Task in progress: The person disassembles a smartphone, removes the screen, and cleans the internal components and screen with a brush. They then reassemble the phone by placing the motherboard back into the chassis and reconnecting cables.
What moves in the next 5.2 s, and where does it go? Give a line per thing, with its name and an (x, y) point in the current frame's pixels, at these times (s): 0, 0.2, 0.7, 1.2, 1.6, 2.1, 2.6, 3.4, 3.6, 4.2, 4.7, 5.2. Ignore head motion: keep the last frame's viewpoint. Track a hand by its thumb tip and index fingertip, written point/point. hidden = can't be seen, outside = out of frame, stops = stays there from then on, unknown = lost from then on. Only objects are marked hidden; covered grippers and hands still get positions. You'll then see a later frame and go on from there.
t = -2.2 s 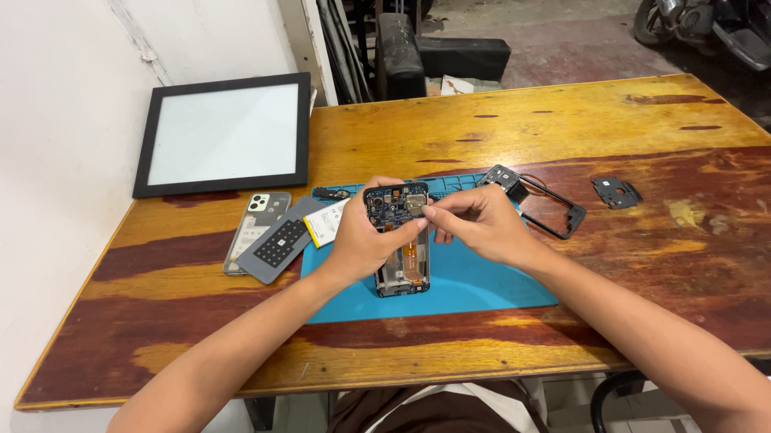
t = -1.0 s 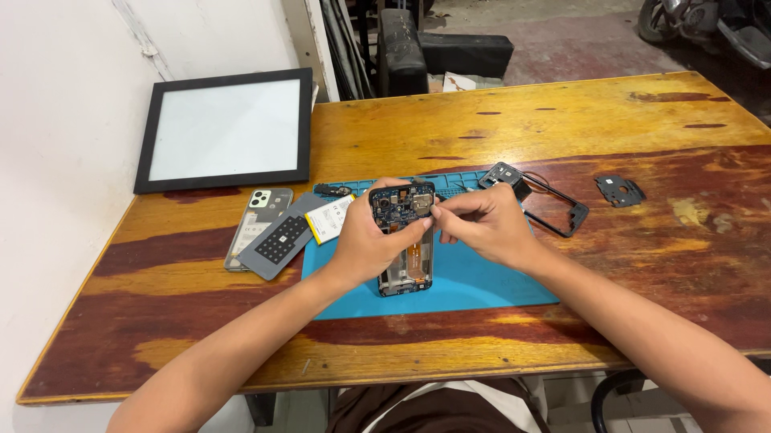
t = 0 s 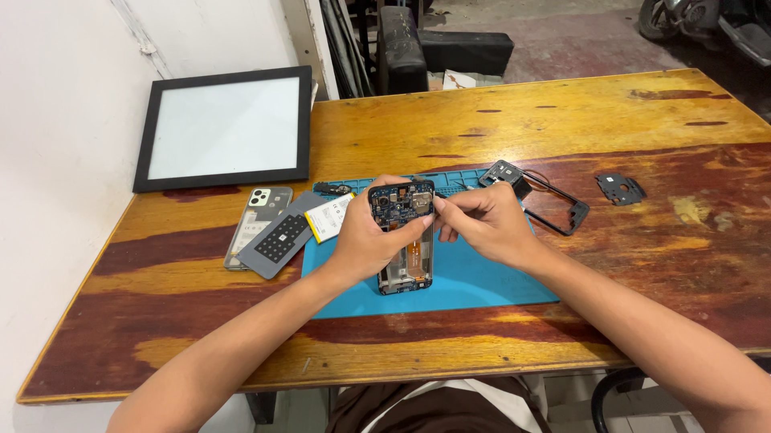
left hand: (429, 222)/(419, 195) (425, 214)/(422, 198) (423, 213)/(419, 207) (426, 217)/(423, 212) stops
right hand: (439, 203)/(432, 221) (439, 205)/(434, 222) (444, 206)/(435, 199) (441, 211)/(433, 206) stops

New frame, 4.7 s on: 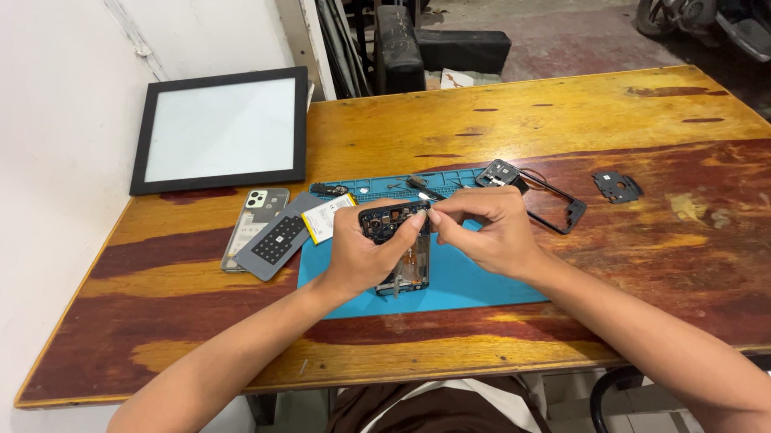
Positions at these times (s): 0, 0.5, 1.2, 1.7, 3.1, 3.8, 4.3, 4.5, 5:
left hand: (419, 219)/(420, 215) (419, 216)/(420, 215) (421, 219)/(424, 218) (397, 186)/(400, 192) (384, 250)/(386, 238) (371, 256)/(385, 264) (371, 253)/(382, 261) (373, 257)/(387, 264) (369, 257)/(389, 258)
right hand: (434, 216)/(430, 214) (436, 213)/(430, 212) (435, 216)/(432, 217) (411, 235)/(413, 193) (430, 284)/(416, 239) (432, 299)/(424, 266) (438, 295)/(433, 266) (436, 297)/(432, 266) (448, 293)/(455, 273)

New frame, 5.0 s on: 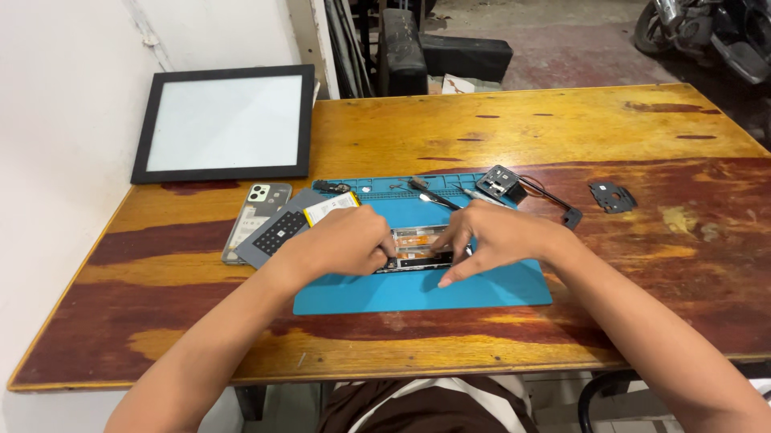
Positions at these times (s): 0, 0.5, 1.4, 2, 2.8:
white battery with yellow edge: (331, 212) (331, 212) (337, 210) (419, 222) (428, 199)
left hand: (373, 253)/(392, 255) (397, 283)/(400, 264) (349, 215)/(334, 195) (412, 224)/(408, 210) (419, 214)/(407, 206)
right hand: (450, 290)/(457, 272) (466, 206)/(467, 198) (488, 184)/(492, 176) (434, 250)/(411, 189) (426, 236)/(434, 175)

